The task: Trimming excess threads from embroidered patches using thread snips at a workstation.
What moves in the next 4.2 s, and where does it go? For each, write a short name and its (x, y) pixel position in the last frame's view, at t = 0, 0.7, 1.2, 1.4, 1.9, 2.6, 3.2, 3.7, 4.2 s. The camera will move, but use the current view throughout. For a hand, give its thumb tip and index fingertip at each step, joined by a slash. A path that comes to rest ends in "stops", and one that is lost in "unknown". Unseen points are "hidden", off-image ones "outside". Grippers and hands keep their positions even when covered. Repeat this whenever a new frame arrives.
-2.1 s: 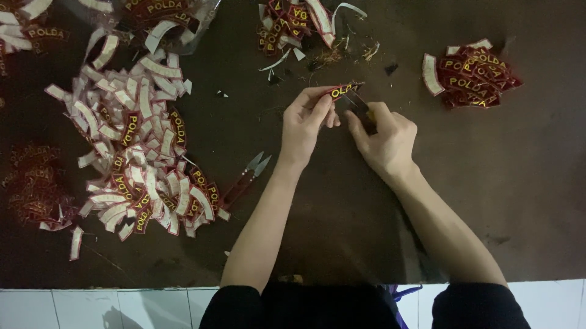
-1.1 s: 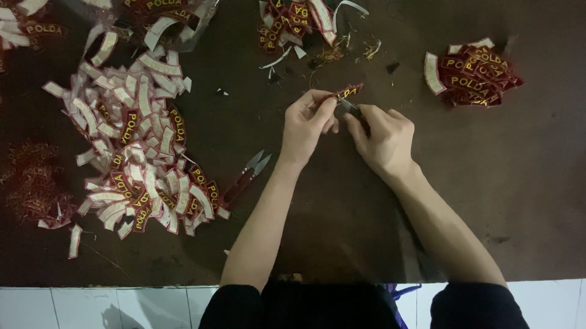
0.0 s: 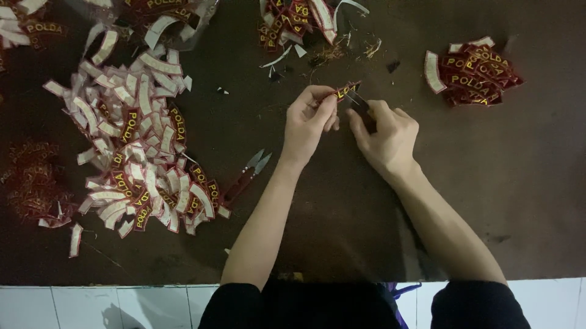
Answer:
red POLDA embroidered patch: (341, 92) (341, 92) (343, 95) (345, 97) (345, 110) (339, 113) (344, 108) (332, 98) (336, 102)
thread snips with dark and yellow handle: (363, 106) (359, 109) (362, 109) (378, 113) (381, 115) (388, 113) (394, 102) (368, 112) (366, 115)
left hand: (334, 99)/(340, 96) (331, 99)/(341, 89) (337, 102)/(345, 94) (338, 103)/(347, 94) (353, 112)/(356, 103) (350, 110)/(356, 110) (358, 112)/(356, 104) (338, 100)/(340, 95) (340, 101)/(342, 98)
right hand: (351, 112)/(365, 109) (346, 115)/(360, 112) (351, 113)/(361, 112) (360, 115)/(371, 101) (364, 108)/(365, 104) (363, 103)/(363, 102) (366, 103)/(365, 103) (356, 114)/(370, 117) (354, 115)/(365, 124)

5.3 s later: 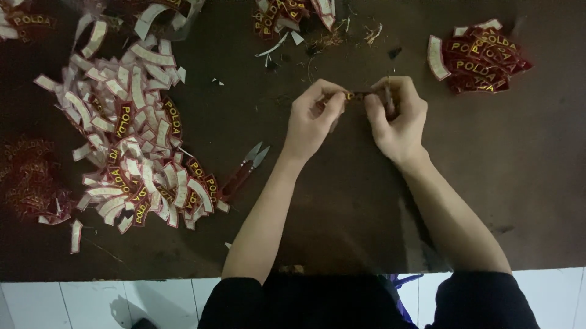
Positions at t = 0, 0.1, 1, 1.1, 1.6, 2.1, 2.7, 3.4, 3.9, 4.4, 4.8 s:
red POLDA embroidered patch: (349, 96) (342, 87) (334, 88) (333, 88) (334, 90) (335, 90) (339, 94) (334, 97) (327, 91) stops
thread snips with dark and yellow handle: (389, 101) (377, 98) (363, 97) (361, 98) (359, 102) (359, 102) (381, 110) (391, 96) (361, 103) stops
left hand: (340, 95)/(348, 98) (333, 87)/(343, 87) (335, 91)/(341, 88) (334, 90)/(340, 89) (335, 91)/(340, 96) (332, 90)/(342, 90) (342, 96)/(349, 85) (342, 94)/(348, 91) (332, 88)/(341, 84) stops
right hand: (372, 95)/(375, 89) (362, 102)/(376, 91) (350, 104)/(364, 95) (351, 105)/(364, 96) (348, 109)/(358, 99) (349, 107)/(357, 96) (355, 106)/(369, 93) (376, 93)/(374, 91) (351, 109)/(359, 100) (350, 107)/(360, 99) (352, 103)/(361, 100)

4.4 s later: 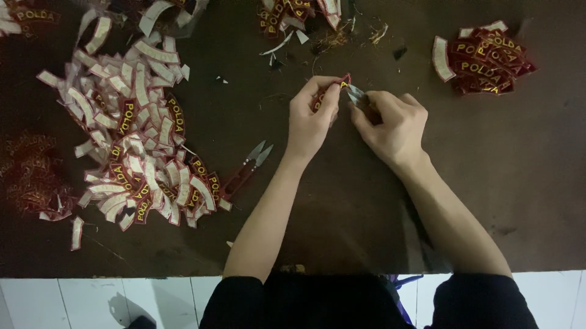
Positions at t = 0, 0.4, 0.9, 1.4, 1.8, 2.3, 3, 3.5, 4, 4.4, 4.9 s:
red POLDA embroidered patch: (331, 91) (331, 91) (340, 103) (343, 103) (333, 90) (333, 89) (346, 98) (344, 100) (362, 89) (348, 90) (346, 91)
thread snips with dark and yellow handle: (365, 102) (366, 102) (371, 110) (372, 110) (363, 102) (366, 104) (390, 100) (386, 102) (407, 90) (396, 97) (369, 106)
left hand: (336, 87)/(346, 86) (336, 87)/(345, 87) (349, 96)/(356, 99) (352, 101)/(356, 103) (337, 87)/(344, 88) (339, 87)/(346, 90) (353, 95)/(363, 101) (351, 94)/(361, 99) (357, 96)/(355, 82) (342, 92)/(347, 85) (347, 97)/(352, 92)
right hand: (354, 107)/(364, 99) (356, 103)/(365, 99) (359, 101)/(364, 95) (368, 110)/(372, 103) (351, 104)/(367, 92) (357, 103)/(365, 95) (368, 95)/(371, 90) (364, 99)/(367, 92) (390, 84)/(385, 94) (388, 90)/(376, 97) (361, 101)/(364, 116)

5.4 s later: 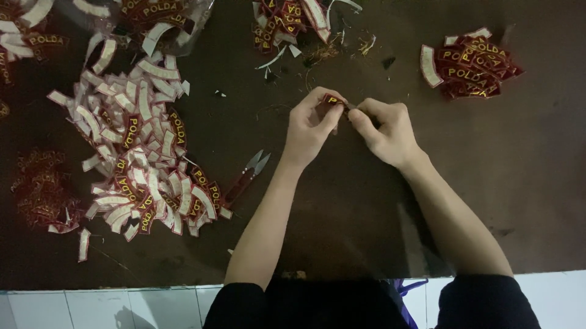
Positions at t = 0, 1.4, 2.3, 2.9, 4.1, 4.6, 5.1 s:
red POLDA embroidered patch: (338, 102) (345, 92) (543, 12) (542, 3) stops
thread snips with dark and yellow handle: (363, 115) (388, 98) (449, 94) (356, 118) (380, 95) (368, 109) (381, 100)
red POLDA embroidered patch: hidden hidden hidden hidden (342, 105) (334, 88) (331, 81)
left hand: (340, 106)/(345, 103) (330, 96)/(335, 97) (335, 111)/(345, 100) (177, 96)/(165, 96) (327, 107)/(328, 95) (336, 96)/(336, 93) (317, 86)/(316, 83)
right hand: (354, 109)/(356, 125) (374, 92)/(364, 102) (443, 84)/(451, 54) (352, 125)/(352, 104) (355, 93)/(350, 93) (346, 103)/(346, 99) (355, 95)/(375, 76)

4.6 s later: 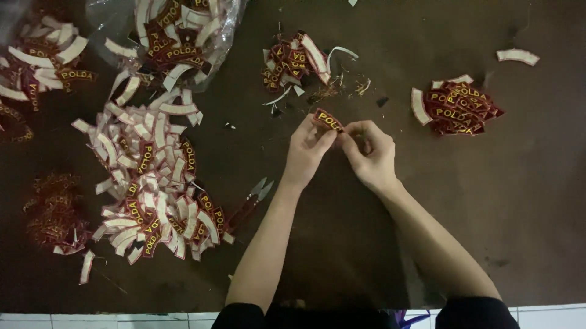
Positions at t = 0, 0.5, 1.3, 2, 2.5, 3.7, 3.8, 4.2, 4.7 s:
thread snips with dark and yellow handle: (364, 143) (376, 135) (350, 132) stops
red POLDA embroidered patch: (333, 123) (331, 117) (340, 110) (340, 109) (337, 113) (338, 111) (337, 112) (336, 113) (341, 117)
left hand: (336, 131)/(335, 128) (318, 122)/(317, 119) (324, 123)/(327, 121) (324, 125)/(329, 121) (316, 120)/(323, 124) (321, 122)/(326, 118) (323, 123)/(326, 114) (323, 123)/(327, 117) (325, 126)/(329, 123)
right hand: (345, 137)/(345, 133) (353, 130)/(370, 115) (336, 138)/(351, 124) (338, 137)/(347, 126) stops

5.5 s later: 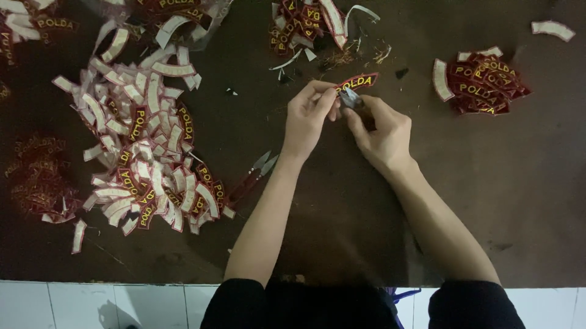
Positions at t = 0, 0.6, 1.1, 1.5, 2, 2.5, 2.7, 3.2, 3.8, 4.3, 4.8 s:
thread snips with dark and yellow handle: (358, 106) (375, 121) (377, 111) (379, 115) (362, 108) (368, 103) (365, 103) (365, 102) (369, 101) (371, 105) (364, 107)
red POLDA embroidered patch: (353, 82) (363, 89) (365, 93) (366, 92) (355, 86) (352, 78) (353, 80) (349, 83) (354, 86) (352, 92) (351, 91)
left hand: (335, 92)/(342, 90) (345, 97)/(349, 92) (356, 105)/(359, 101) (349, 100)/(353, 98) (338, 94)/(344, 92) (334, 94)/(338, 89) (338, 96)/(342, 90) (344, 97)/(345, 82) (343, 101)/(350, 91) (344, 102)/(351, 93) (341, 98)/(348, 93)
right hand: (349, 110)/(357, 100) (355, 111)/(365, 103) (366, 106)/(370, 104) (369, 106)/(371, 106) (351, 110)/(360, 105) (354, 107)/(368, 100) (352, 106)/(368, 102) (354, 105)/(367, 102) (353, 107)/(371, 98) (361, 104)/(366, 105) (353, 109)/(362, 104)

